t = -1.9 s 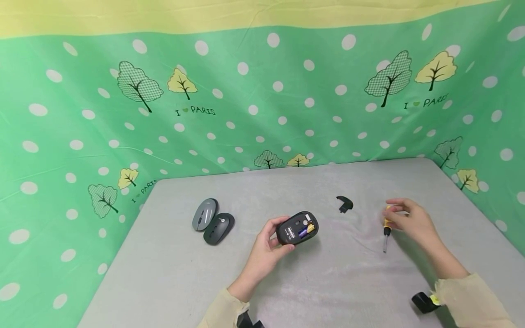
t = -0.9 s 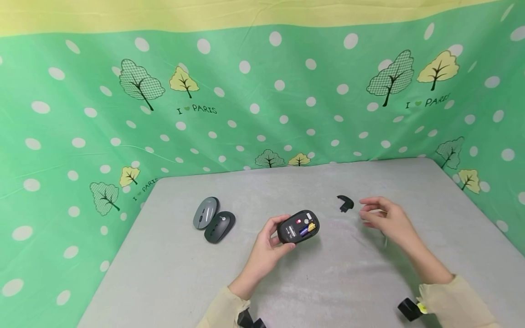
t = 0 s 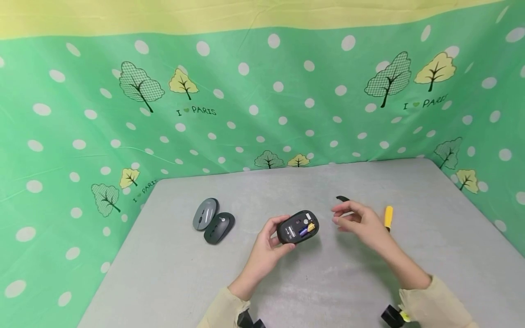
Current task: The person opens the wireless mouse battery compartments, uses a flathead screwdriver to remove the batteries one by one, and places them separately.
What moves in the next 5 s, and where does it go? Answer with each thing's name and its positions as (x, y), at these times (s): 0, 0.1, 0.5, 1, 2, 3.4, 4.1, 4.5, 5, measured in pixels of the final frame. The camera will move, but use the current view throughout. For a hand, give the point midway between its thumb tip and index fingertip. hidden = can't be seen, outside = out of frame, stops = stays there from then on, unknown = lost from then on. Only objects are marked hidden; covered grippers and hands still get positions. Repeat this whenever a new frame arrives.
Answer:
blue and yellow battery: (307, 230) (307, 229) (307, 229) (308, 229) (306, 228) (305, 227) (307, 227) (308, 226) (315, 220)
right hand: (332, 216) (331, 217) (323, 220) (317, 224) (311, 227) (309, 223) (310, 222) (313, 220) (321, 214)

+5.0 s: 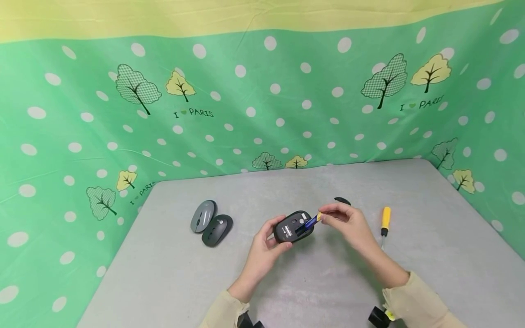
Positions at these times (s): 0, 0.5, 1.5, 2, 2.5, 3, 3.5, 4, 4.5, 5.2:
blue and yellow battery: (313, 221) (319, 216) (330, 207) (330, 208) stops
right hand: (319, 216) (325, 208) (336, 199) (335, 201) (332, 204) (334, 203) (337, 200) (342, 200) (339, 203) (337, 210)

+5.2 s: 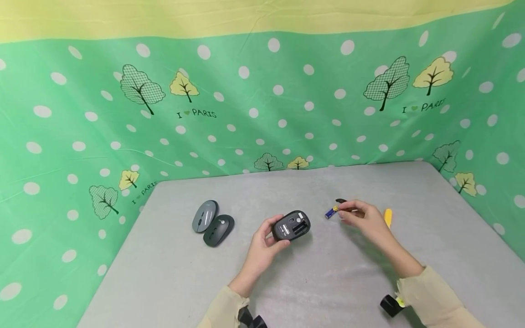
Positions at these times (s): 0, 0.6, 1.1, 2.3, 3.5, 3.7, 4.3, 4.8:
black wireless mouse: (291, 226) (291, 225) (293, 220) (301, 212) stops
left hand: (283, 231) (283, 229) (287, 222) (298, 213) (294, 214) (291, 214) (281, 212) (267, 211)
right hand: (339, 211) (336, 215) (336, 221) (333, 231) (330, 235) (329, 236) stops

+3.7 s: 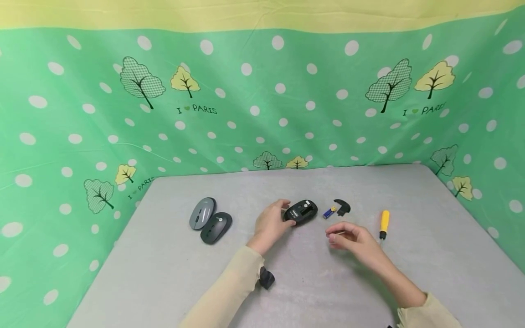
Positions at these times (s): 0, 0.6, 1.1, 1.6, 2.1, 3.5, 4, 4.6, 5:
black wireless mouse: (217, 228) (217, 228) (217, 228) (217, 228) (217, 228) (217, 228) (218, 225) (226, 222) (235, 219)
left hand: (290, 213) (280, 211) (266, 209) (241, 207) (218, 209) (205, 225) (212, 228) (218, 224) (225, 222)
right hand: (328, 236) (326, 238) (325, 239) (323, 240) (322, 240) stops

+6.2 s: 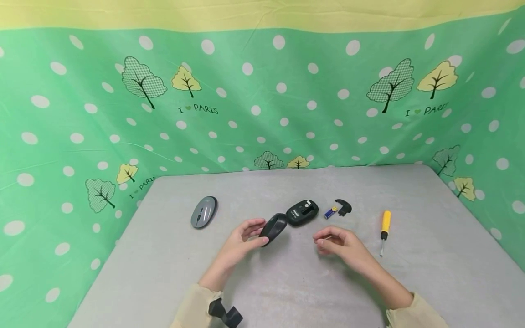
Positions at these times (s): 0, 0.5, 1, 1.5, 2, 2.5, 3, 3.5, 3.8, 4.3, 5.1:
black wireless mouse: (272, 229) (290, 237) (299, 244) (301, 243) (304, 243) (305, 244) (304, 244) stops
black battery cover: hidden hidden hidden (310, 232) (315, 231) (315, 230) (314, 228) (314, 227) (314, 226) (315, 224) (322, 220)
left hand: (263, 231) (280, 240) (290, 245) (292, 245) (299, 247) (300, 248) (299, 247) (300, 247) (299, 247) (299, 249) (296, 246)
right hand: (315, 242) (313, 240) (306, 234) (309, 236) (312, 234) (311, 234) (307, 232) (308, 232) (308, 230) (317, 226) (326, 218)

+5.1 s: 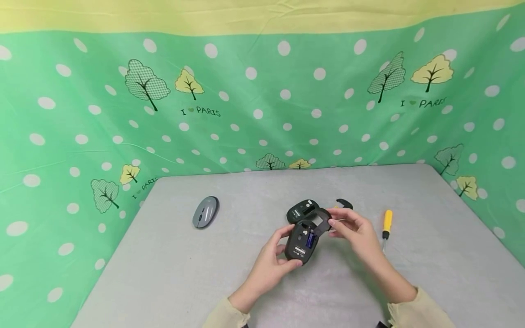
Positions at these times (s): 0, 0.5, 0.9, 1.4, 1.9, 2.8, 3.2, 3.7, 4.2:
black battery cover: (322, 220) (330, 217) (337, 215) (345, 211) (350, 209) (359, 217) stops
right hand: (327, 218) (334, 216) (340, 214) (350, 207) (358, 207) (363, 214) (364, 220) (367, 219) (377, 212)

